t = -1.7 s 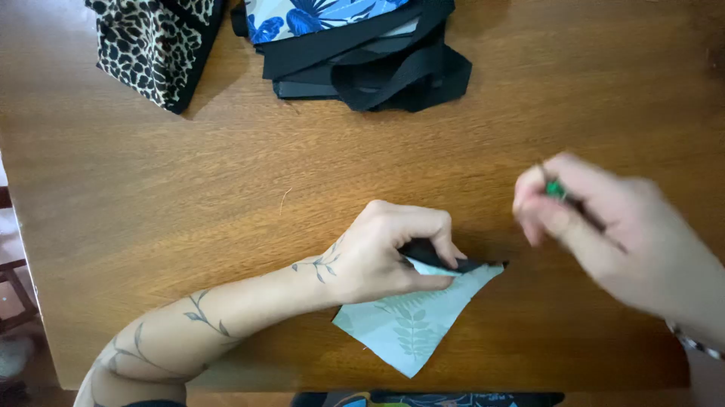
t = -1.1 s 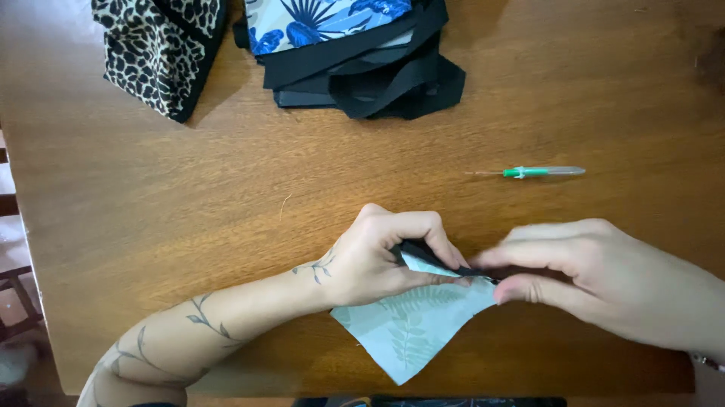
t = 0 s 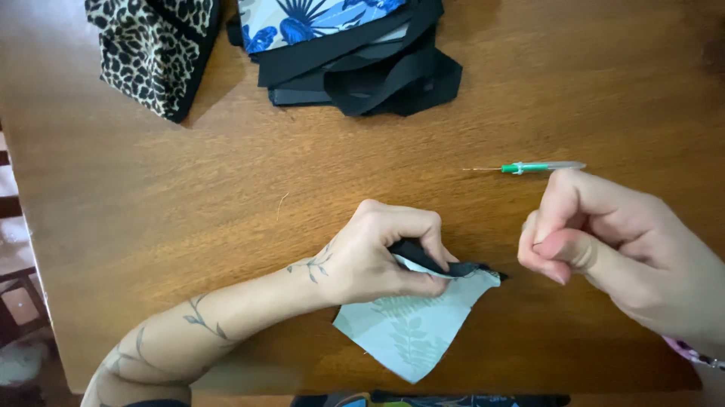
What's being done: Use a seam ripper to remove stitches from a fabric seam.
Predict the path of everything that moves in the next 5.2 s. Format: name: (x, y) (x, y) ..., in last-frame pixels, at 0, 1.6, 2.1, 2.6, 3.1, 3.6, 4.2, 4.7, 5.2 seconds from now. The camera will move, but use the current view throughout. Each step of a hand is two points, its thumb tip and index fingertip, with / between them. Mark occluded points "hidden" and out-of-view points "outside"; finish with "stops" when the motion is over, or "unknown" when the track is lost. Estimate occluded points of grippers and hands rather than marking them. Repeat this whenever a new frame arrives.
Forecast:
green fern-print fabric piece with black backing: (413, 310) (409, 302) (406, 299) (410, 293) (426, 292) (447, 289) (432, 289) (431, 298) (453, 284)
left hand: (444, 284)/(433, 273) (449, 259)/(451, 249) (445, 248)/(452, 238) (442, 235)/(451, 234) (438, 223)/(455, 235) (447, 256)/(468, 213) (449, 245)/(463, 229) (449, 248)/(467, 237) (442, 233)/(461, 237)
right hand: (544, 237)/(567, 257) outside unknown

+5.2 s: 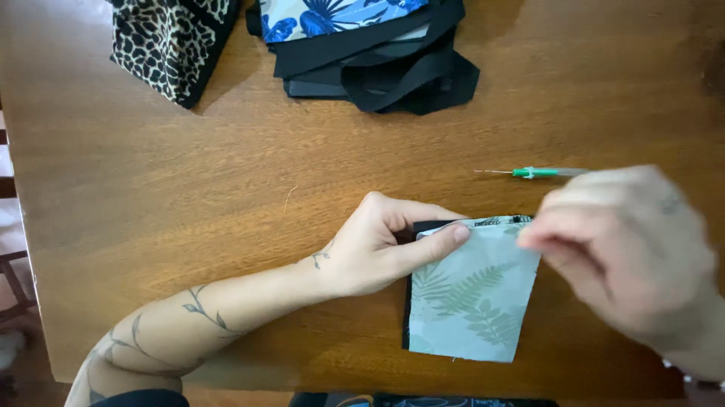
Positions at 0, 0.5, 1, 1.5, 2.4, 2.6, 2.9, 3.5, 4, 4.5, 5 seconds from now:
green fern-print fabric piece with black backing: (469, 288) (467, 304) (444, 309) (437, 304) (437, 302) (435, 302) (426, 315) (421, 299) (418, 308) (419, 301) (424, 305)
left hand: (462, 237)/(478, 242) (470, 259)/(486, 246) (455, 241)/(460, 252) (459, 243)/(468, 247) (457, 239)/(461, 252) (460, 242)/(468, 247) (469, 266)/(476, 258) (474, 269)/(461, 266) (469, 265)/(431, 274) (466, 250)/(438, 259) (470, 251)/(449, 265)
right hand: (535, 232)/(532, 220) (489, 227)/(502, 231) (514, 246)/(502, 267) (508, 260)/(506, 249) (552, 248)/(553, 257) (536, 245)/(533, 241) (494, 250)/(499, 253) (503, 240)/(506, 253) (498, 239)/(496, 252) (561, 236)/(543, 256) (504, 254)/(489, 247)

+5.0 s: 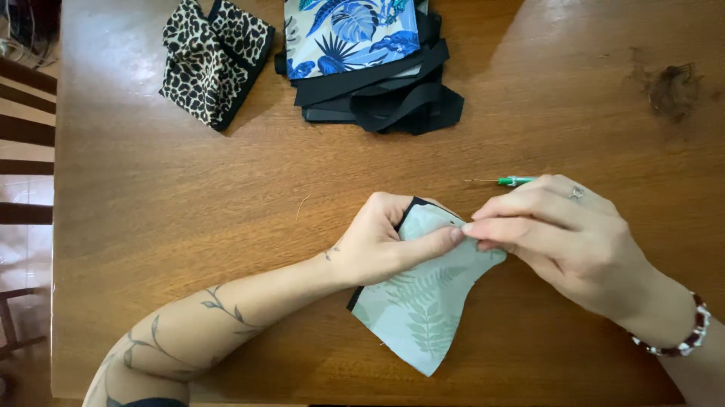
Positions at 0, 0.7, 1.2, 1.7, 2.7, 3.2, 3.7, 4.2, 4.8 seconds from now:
green fern-print fabric piece with black backing: (421, 286) (422, 289) (421, 297) (421, 291) (441, 283) (442, 279) (439, 278) (437, 277) (436, 286)
green seam ripper: (519, 181) (519, 181) (519, 181) (519, 181) (519, 181) (516, 194) (513, 211) (521, 246) (528, 255)
left hand: (461, 236)/(444, 252) (471, 257)/(447, 266) (473, 264)/(421, 263) (469, 265)/(418, 264) (442, 243)/(466, 246) (453, 252)/(449, 267) stops
right hand: (489, 235)/(476, 228) (500, 225)/(505, 229) (485, 226)/(477, 239) (511, 236)/(505, 251) (632, 115)/(617, 90) (543, 182)/(504, 193) (503, 203)/(484, 222) (540, 241)/(507, 259) (502, 260)/(476, 244)

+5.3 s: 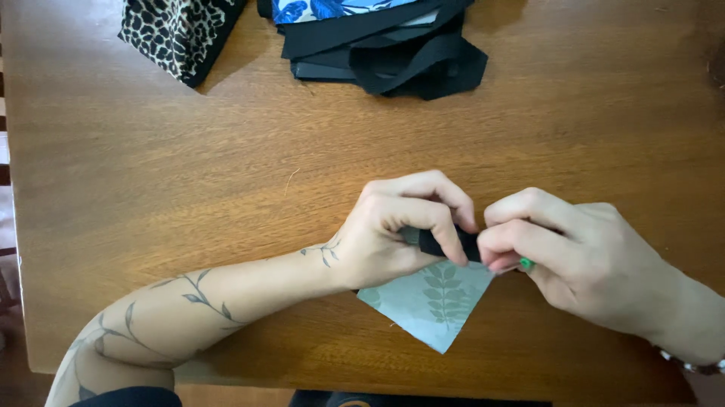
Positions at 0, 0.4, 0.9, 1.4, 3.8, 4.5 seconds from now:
green fern-print fabric piece with black backing: (435, 289) (450, 294) (428, 274) (441, 272) (423, 293) (394, 275)
green seam ripper: (529, 263) (566, 223) (622, 195) (588, 205) hidden outside
left hand: (471, 255)/(459, 265) (470, 254)/(455, 263) (419, 231)/(447, 253) (432, 219)/(457, 214) (465, 257)/(461, 259) (407, 199)/(408, 220)
right hand: (523, 236)/(496, 259) (528, 228)/(529, 251) (584, 205)/(562, 229) (561, 212)/(537, 181) outside/(698, 121) outside

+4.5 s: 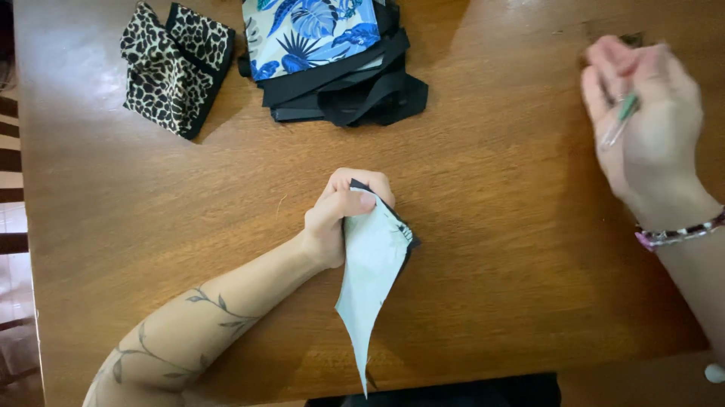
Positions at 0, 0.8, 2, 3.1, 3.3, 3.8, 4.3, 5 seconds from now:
green fern-print fabric piece with black backing: (370, 269) (380, 291) (407, 272) (412, 270) (416, 270) (417, 262) stops
green seam ripper: (623, 113) (701, 99) (523, 203) (499, 213) (472, 229) (494, 231) (489, 238) (496, 227)
left hand: (371, 204)/(378, 222) (391, 219)/(392, 241) (415, 205)/(425, 218) (415, 201)/(404, 242) (416, 201)/(382, 233) (411, 196)/(386, 231) (412, 199)/(378, 232) (410, 198)/(378, 231)
right hand: (638, 63)/(615, 78) outside/(682, 58) (465, 242)/(456, 214) (458, 222)/(440, 210) (445, 209)/(446, 210) (475, 203)/(456, 206) (469, 197)/(455, 200) (472, 196)/(470, 195)

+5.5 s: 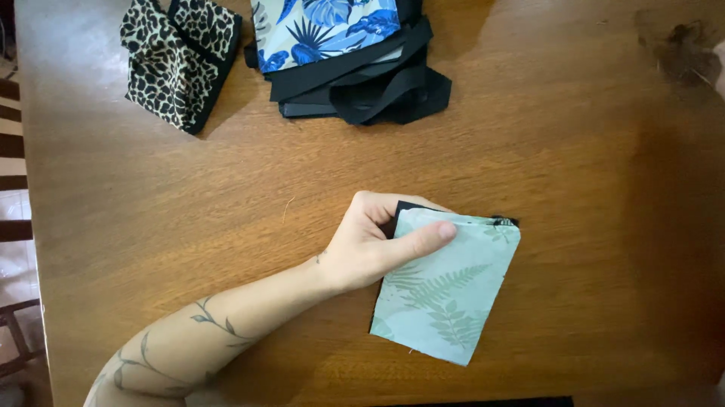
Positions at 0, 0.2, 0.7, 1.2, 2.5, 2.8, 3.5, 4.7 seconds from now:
green fern-print fabric piece with black backing: (442, 283) (444, 287) (493, 277) (483, 260) (495, 265) (486, 266) (474, 245) (462, 247)
green seam ripper: (643, 167) (689, 133) outside (583, 245) outside (714, 85) (581, 178) (571, 181)
left hand: (451, 231)/(455, 240) (452, 233)/(461, 233) (529, 217)/(522, 224) (505, 199)/(511, 201) (518, 217)/(494, 209) (512, 210)/(471, 207) (489, 188)/(460, 186) (505, 209)/(454, 184)

